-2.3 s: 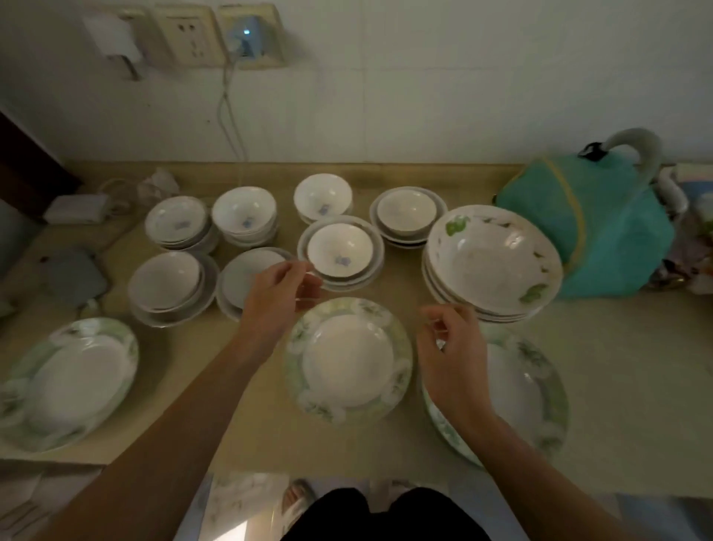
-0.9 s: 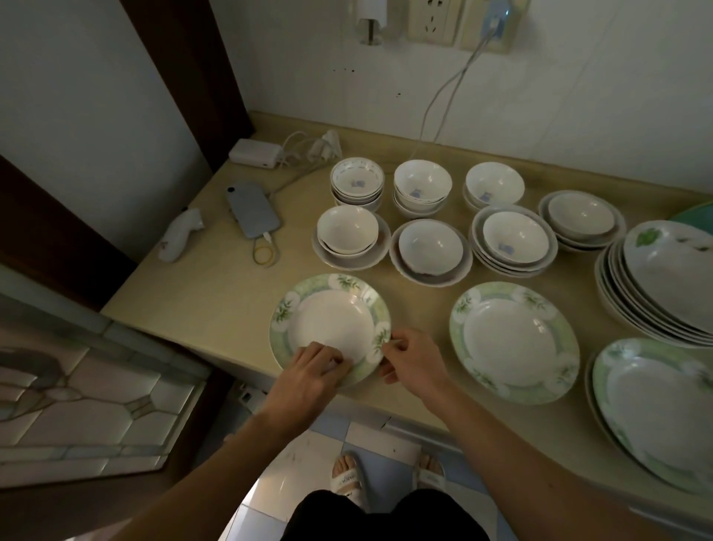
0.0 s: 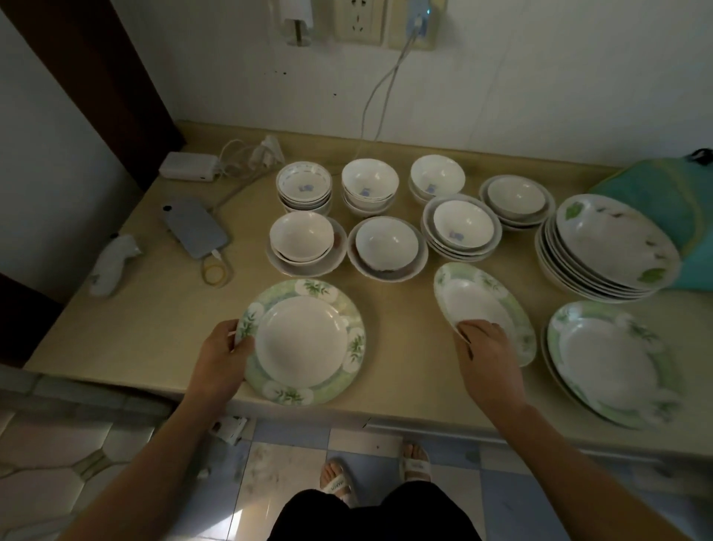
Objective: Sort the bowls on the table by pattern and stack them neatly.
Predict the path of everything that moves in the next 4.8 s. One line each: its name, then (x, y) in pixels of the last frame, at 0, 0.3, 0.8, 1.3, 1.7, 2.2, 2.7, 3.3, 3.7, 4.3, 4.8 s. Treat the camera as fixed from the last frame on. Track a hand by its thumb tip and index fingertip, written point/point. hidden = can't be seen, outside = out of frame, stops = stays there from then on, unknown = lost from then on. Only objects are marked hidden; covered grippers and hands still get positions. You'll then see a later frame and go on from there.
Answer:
green-rimmed plate: (301, 341) (330, 349) (338, 392) (327, 399) hidden hidden hidden hidden hidden hidden hidden
green-rimmed plate: (483, 312) (479, 304) (366, 337) (357, 343) (358, 343) (361, 346) (364, 350) (573, 357) (610, 368) (605, 368) (602, 367)
left hand: (249, 338)/(249, 326) (278, 340)/(280, 330) (300, 321)/(315, 326) (302, 320)/(317, 311) (302, 319)/(319, 315) (305, 317)/(316, 317) (309, 326)/(322, 324) (522, 319)/(540, 328) (561, 332)/(579, 345) (553, 335)/(564, 345) (557, 335)/(540, 324)
right hand: (465, 339)/(462, 333) (467, 334)/(467, 322) (373, 382)/(355, 373) (353, 389)/(345, 378) (338, 405)/(345, 383) (432, 343)/(434, 334) (422, 340)/(417, 359) (658, 359)/(652, 384) (691, 373)/(691, 399) (688, 357)/(677, 371) (679, 362)/(687, 386)

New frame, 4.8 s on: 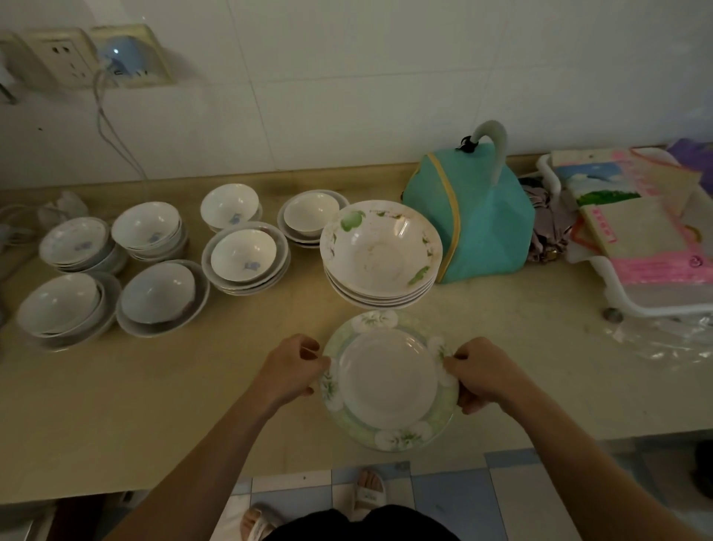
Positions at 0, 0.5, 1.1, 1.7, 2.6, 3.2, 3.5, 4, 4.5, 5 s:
green-rimmed plate: (388, 379) (381, 386) (335, 377) (325, 373) stops
pair of nested white bowls: (60, 305) (60, 305) (60, 305) (60, 305) (83, 299) (9, 337) outside outside outside outside
plain white bowl: (157, 292) (157, 292) (157, 292) (157, 292) (157, 292) (157, 292) (157, 292) (157, 292) (167, 293) (106, 278)
left hand: (329, 357)/(321, 347) (321, 363)/(335, 369) (274, 349)/(287, 353) (94, 316)/(94, 306) (90, 325)/(74, 272) outside/(2, 299) outside (5, 406)/outside outside outside/(14, 277)
right hand: (449, 361)/(455, 385) (435, 366)/(428, 387) (395, 362)/(382, 379) (203, 326)/(195, 318) (171, 308)/(187, 303) (115, 317)/(121, 306) (112, 341)/(107, 348) (133, 310)/(124, 340) (166, 323)/(170, 324) (116, 310)/(98, 327)

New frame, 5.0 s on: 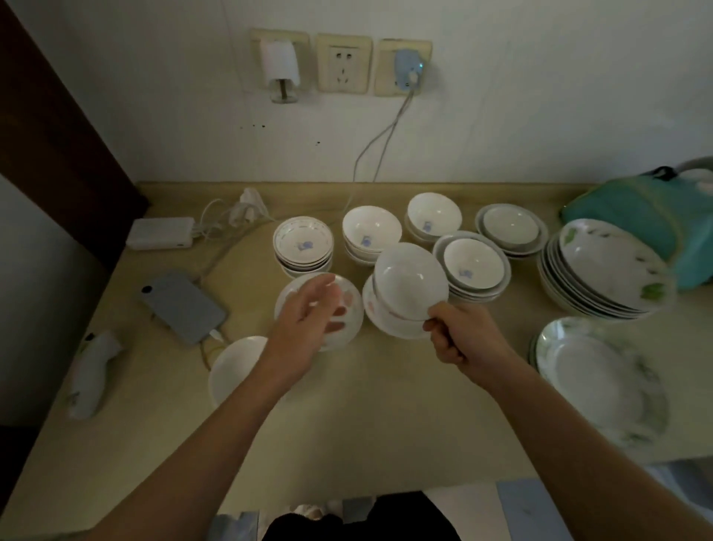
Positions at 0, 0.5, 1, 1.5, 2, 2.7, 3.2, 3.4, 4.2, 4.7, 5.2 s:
plain white bowl: (410, 281) (432, 299) (415, 294) (410, 287) (447, 278) (455, 306) (445, 291) (443, 286) (440, 288) (445, 289) hidden
white bowl with blue motif: (474, 263) (474, 263) (474, 263) (470, 264) (475, 245) (459, 270) (441, 257) (438, 252) (434, 255) (433, 264) (429, 286)
small white bowl: (510, 224) (510, 224) (510, 224) (510, 224) (510, 224) (510, 224) (510, 224) (503, 222) (508, 197) (475, 234) (446, 257)
left hand: (334, 284)/(336, 277) (412, 270)/(426, 274) (405, 281)/(389, 283) (394, 275)/(389, 278) (439, 254)/(432, 255) (424, 254)/(436, 258) (432, 269)/(422, 242) (428, 265)/(420, 237) (422, 251)/(415, 240) (433, 236)/(431, 237) (414, 247)/(434, 249)
right hand: (428, 313)/(425, 329) (464, 313)/(470, 335) (498, 258)/(505, 260) (502, 258)/(499, 258) (496, 250)/(492, 248) (492, 259)/(493, 258) (514, 222)/(509, 231) (496, 232)/(502, 207) (501, 194)/(507, 170) (480, 257)/(459, 198) (456, 289)/(436, 222)

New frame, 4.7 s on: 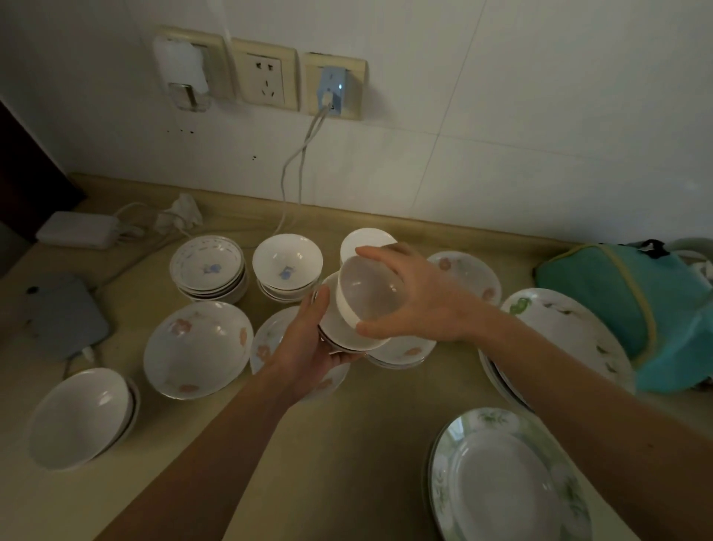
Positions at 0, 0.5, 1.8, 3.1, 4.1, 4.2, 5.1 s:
pair of nested white bowls: (81, 418) (81, 418) (81, 418) (18, 406) (31, 475) (27, 474) outside
white bowl with blue motif: (332, 318) (320, 344) hidden hidden hidden hidden hidden
small white bowl: (370, 294) (340, 316) (102, 511) (100, 506) (72, 506) (71, 506) (18, 465)
left hand: (328, 288)/(340, 284) (306, 296)/(336, 300) (89, 487)/(125, 458) (50, 451)/(73, 344) (66, 530)/(119, 395) (64, 534)/(122, 394) (2, 501)/(47, 370)
right hand: (358, 328)/(358, 248) (328, 360)/(328, 272) (166, 467)/(143, 464) outside/(170, 471) (95, 492)/(130, 433) (98, 489)/(127, 433) (29, 467)/(74, 422)

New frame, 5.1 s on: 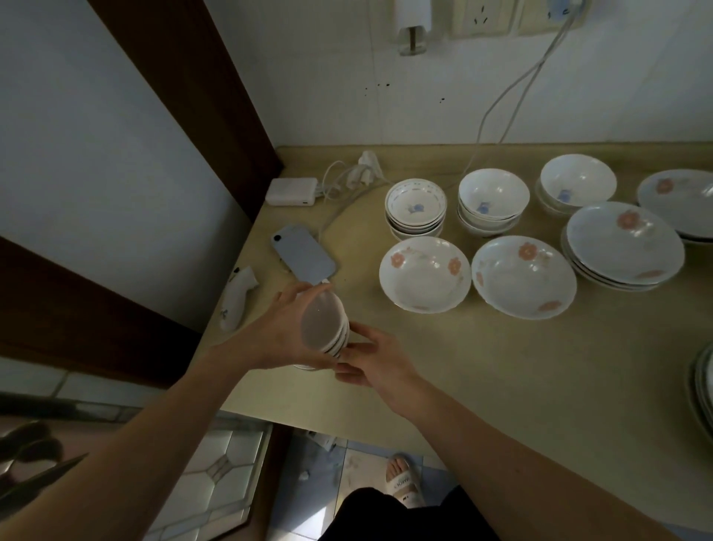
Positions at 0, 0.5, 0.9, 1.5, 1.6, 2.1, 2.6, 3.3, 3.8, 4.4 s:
pair of nested white bowls: (320, 321) (238, 315) (246, 351) (238, 387) (238, 387) (238, 387) (238, 387) (266, 386) (266, 385) (272, 380)
small white bowl: (334, 348) (312, 328) (324, 326) (288, 324) (280, 330) (271, 334) (269, 335) (274, 338) stops
left hand: (337, 368)/(331, 284) (277, 346)/(244, 281) (289, 381)/(259, 311) (267, 354)/(244, 306) (227, 339)/(232, 308) (242, 320)/(252, 310) (238, 320)/(248, 309) (238, 318)/(251, 317) stops
right hand: (336, 352)/(344, 327) (332, 336)/(335, 316) (345, 338)/(342, 322) (317, 330)/(305, 322) (308, 335)/(299, 325) (292, 342)/(295, 330) (291, 344)/(296, 331) (304, 368)/(305, 320) (279, 366)/(282, 316) (281, 365)/(284, 314)

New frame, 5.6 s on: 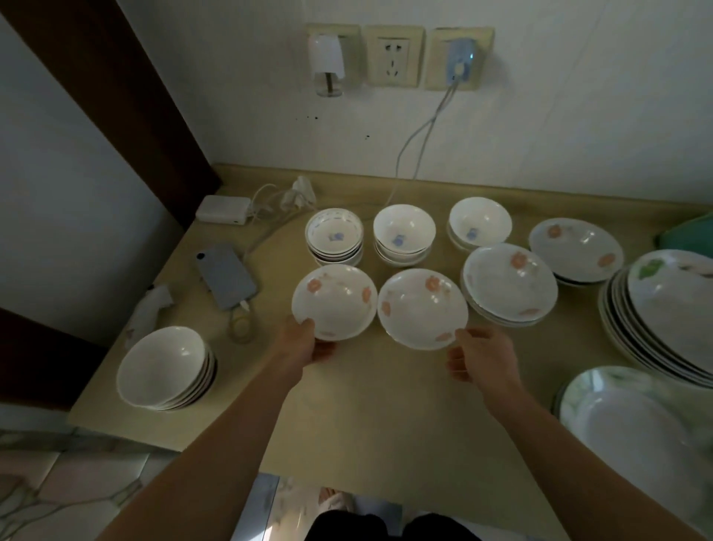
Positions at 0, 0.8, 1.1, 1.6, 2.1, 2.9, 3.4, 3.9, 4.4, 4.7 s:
shallow bowl with orange flowers: (334, 302) (327, 330) (330, 368) (306, 329) hidden hidden hidden hidden hidden hidden
shallow bowl with orange flowers: (422, 309) (388, 286) (345, 323) (347, 330) (356, 329) (398, 317) stops
stack of orange-flowered shallow bowls: (509, 284) (509, 284) (509, 284) (509, 284) (509, 284) (500, 287) (487, 311) (480, 316) (481, 317) (464, 298)
left hand: (310, 321)/(311, 315) (302, 347)/(311, 346) (288, 331)/(307, 337) (322, 344)/(316, 329) (322, 339)/(323, 325) (471, 272)/(473, 269) (450, 296)/(454, 301) (441, 301)/(448, 311) (456, 318)/(450, 307) (438, 299)/(436, 283)
right hand: (460, 333)/(457, 333) (420, 315)/(410, 302) (388, 334)/(376, 321) (387, 337)/(372, 341) (411, 331)/(412, 319) (559, 284)/(551, 299) (548, 303)/(545, 315) (542, 304)/(544, 322) (537, 308)/(525, 314) (522, 285)/(509, 286)

